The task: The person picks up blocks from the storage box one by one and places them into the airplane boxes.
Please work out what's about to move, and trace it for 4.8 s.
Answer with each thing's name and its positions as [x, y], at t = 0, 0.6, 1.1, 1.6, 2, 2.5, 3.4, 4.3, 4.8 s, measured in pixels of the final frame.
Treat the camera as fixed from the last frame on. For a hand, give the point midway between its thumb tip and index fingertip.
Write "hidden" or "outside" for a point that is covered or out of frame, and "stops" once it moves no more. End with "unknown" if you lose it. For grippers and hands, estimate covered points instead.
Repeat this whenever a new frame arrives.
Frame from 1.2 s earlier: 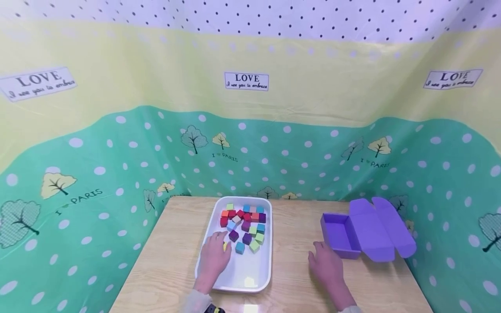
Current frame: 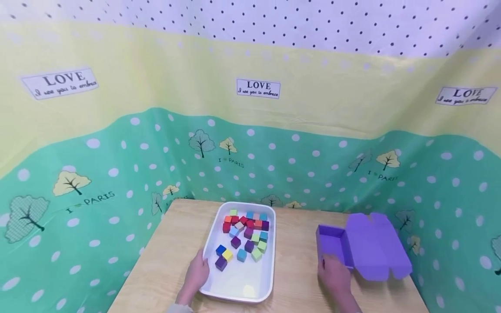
purple cardboard mailer box: [360, 248] [338, 246] [329, 252] stops
light green block: [257, 254] [257, 254] [257, 254] [257, 254] [257, 254] [255, 248] [276, 235] [292, 238] [290, 240]
right hand: [320, 264] [298, 267] [287, 271] [282, 272] [261, 258] [249, 259] [273, 236] [289, 242] [293, 244]

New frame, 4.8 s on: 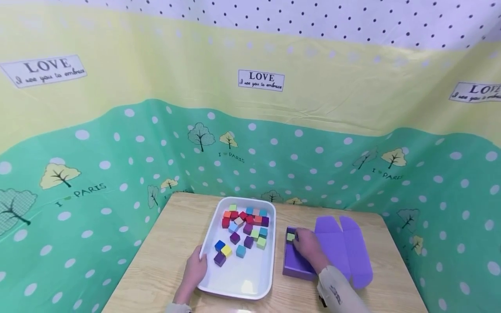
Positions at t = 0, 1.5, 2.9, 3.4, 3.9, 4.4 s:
light green block: [254, 234] [254, 234] hidden [274, 221] [297, 231] [299, 239]
right hand: [293, 242] [266, 246] [248, 236] [272, 224] [294, 234] [297, 243]

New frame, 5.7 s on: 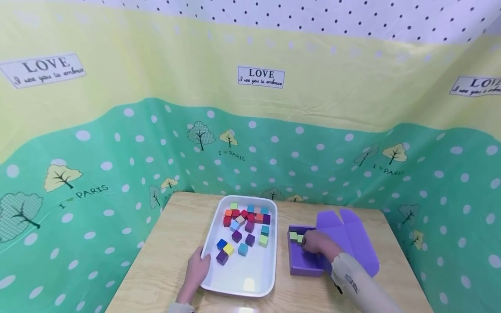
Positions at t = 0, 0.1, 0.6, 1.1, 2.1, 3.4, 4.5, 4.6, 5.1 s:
light green block: [263, 241] [263, 241] [263, 241] [263, 241] [263, 241] [263, 241] hidden hidden [270, 222]
right hand: [303, 250] [302, 249] [297, 248] [299, 251] [299, 252] [293, 255] [258, 242] [257, 241] [268, 227]

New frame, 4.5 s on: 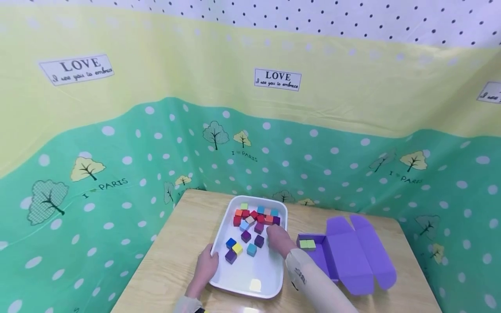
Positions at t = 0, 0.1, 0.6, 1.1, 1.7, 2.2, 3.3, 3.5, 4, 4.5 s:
light green block: hidden hidden [280, 224] [314, 232] [318, 240] [318, 242] [321, 244] [321, 242] [323, 243] [325, 247]
right hand: [267, 243] [266, 242] [278, 229] [313, 235] [318, 242] [319, 244] [323, 240] [324, 238] [324, 240] [324, 246]

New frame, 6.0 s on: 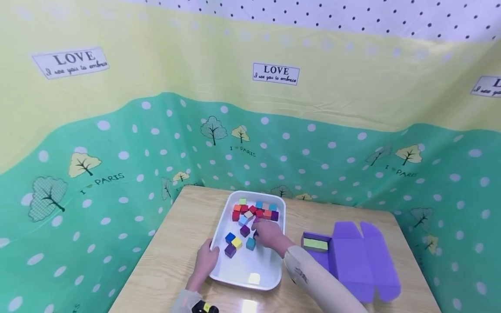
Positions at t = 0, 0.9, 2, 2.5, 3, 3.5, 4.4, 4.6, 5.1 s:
dark purple block: [257, 235] [264, 230] [310, 238] [308, 246] [309, 249] [307, 247] stops
right hand: [251, 237] [258, 233] [308, 240] [307, 247] [306, 251] [304, 249] [304, 254] [295, 260] [297, 269]

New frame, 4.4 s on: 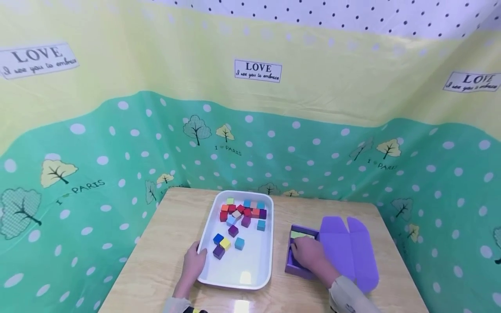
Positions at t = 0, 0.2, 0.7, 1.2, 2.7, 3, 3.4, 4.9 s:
teal block: [240, 243] [240, 243] [240, 243] [240, 243] [275, 235] [289, 235] [303, 239] [300, 246]
right hand: [291, 251] [283, 257] [285, 266] [261, 253] [273, 238] [288, 237] [301, 241] [299, 250]

